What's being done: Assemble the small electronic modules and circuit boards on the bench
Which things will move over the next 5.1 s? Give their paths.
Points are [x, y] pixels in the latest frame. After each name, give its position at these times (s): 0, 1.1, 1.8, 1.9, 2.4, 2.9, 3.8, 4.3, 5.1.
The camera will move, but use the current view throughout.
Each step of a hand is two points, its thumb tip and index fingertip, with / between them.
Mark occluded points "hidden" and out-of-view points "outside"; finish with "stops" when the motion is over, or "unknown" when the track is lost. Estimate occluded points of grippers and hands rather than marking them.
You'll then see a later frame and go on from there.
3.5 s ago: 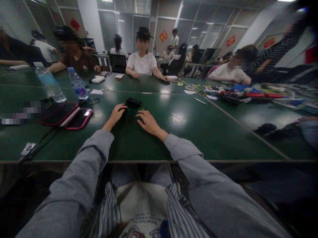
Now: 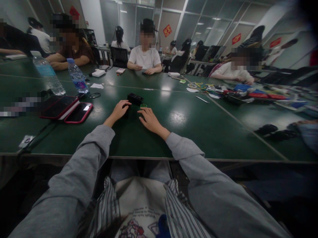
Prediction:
black plastic device casing: [125, 111] [125, 111] [125, 111] [125, 111] [125, 111] [125, 111] [127, 111] [127, 109] [121, 105]
left hand: [127, 106]/[131, 105] [127, 106]/[131, 105] [127, 106]/[131, 105] [127, 106]/[131, 105] [127, 106]/[131, 105] [127, 106]/[131, 105] [128, 107]/[131, 103] [125, 109]/[130, 102] [120, 105]/[122, 99]
right hand: [141, 118]/[138, 112] [140, 118]/[137, 112] [140, 118]/[137, 112] [140, 118]/[137, 112] [140, 118]/[137, 112] [140, 118]/[137, 112] [137, 119]/[137, 113] [143, 116]/[138, 110] [151, 110]/[152, 105]

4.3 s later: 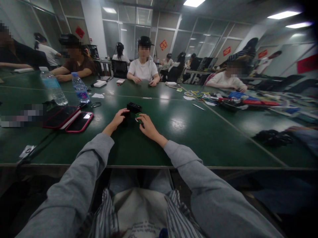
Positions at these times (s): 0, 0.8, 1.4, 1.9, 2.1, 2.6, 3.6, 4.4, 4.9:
black plastic device casing: [134, 108] [134, 108] [134, 108] [134, 108] [134, 108] [134, 108] [154, 98] stops
green circuit board with small screen: [140, 120] [148, 115] [146, 105] stops
black plastic device casing: [126, 118] [120, 115] [124, 110] [126, 110] [126, 110] [126, 111] stops
left hand: [124, 118]/[130, 111] [120, 113]/[122, 109] [126, 99]/[127, 99] [129, 97]/[131, 101] [129, 98]/[131, 101] [129, 98]/[131, 102] [127, 98]/[129, 102] stops
right hand: [142, 124]/[137, 119] [149, 118]/[150, 113] [146, 107]/[147, 103] [153, 100]/[151, 102] [153, 100]/[151, 105] [149, 102]/[148, 103] [155, 103]/[158, 98] [147, 109]/[145, 105] [146, 110]/[144, 107]

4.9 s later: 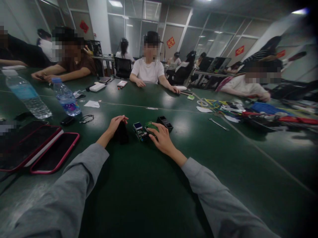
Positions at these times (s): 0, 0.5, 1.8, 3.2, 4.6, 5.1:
black plastic device casing: [165, 124] [165, 124] [165, 124] [165, 124] [165, 124] [163, 133]
green circuit board with small screen: [152, 128] [152, 128] [154, 130] [156, 128] [287, 182] [287, 182]
right hand: [151, 136]/[148, 129] [161, 127]/[160, 123] [153, 134]/[153, 126] [159, 127]/[158, 124] [221, 154]/[227, 142] [166, 137]/[165, 128]

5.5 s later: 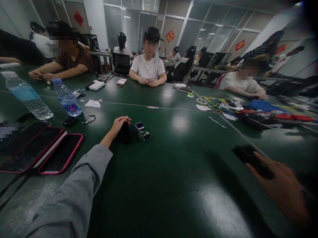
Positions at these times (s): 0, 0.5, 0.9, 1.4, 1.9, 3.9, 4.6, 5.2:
black plastic device casing: hidden hidden hidden [128, 158] [120, 154] stops
black plastic device casing: [125, 132] [124, 132] [124, 132] [124, 132] [124, 132] [125, 133] [144, 138] [146, 138]
green circuit board with small screen: [142, 131] [142, 131] [142, 131] [142, 131] [142, 131] [257, 168] stops
left hand: [127, 116]/[130, 120] [128, 117]/[131, 120] [128, 117]/[131, 120] [129, 117]/[130, 121] [129, 117]/[131, 121] [122, 116]/[122, 122] [127, 121]/[129, 122] [134, 128]/[135, 129]

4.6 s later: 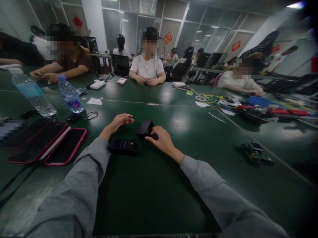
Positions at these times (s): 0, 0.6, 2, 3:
black plastic device casing: [147, 130] [148, 131] [157, 129] [155, 129]
left hand: [129, 115]/[132, 117] [137, 121]/[138, 123] stops
right hand: [147, 138]/[151, 135] [153, 135]/[154, 126] [159, 133]/[156, 129] [156, 135]/[157, 124]

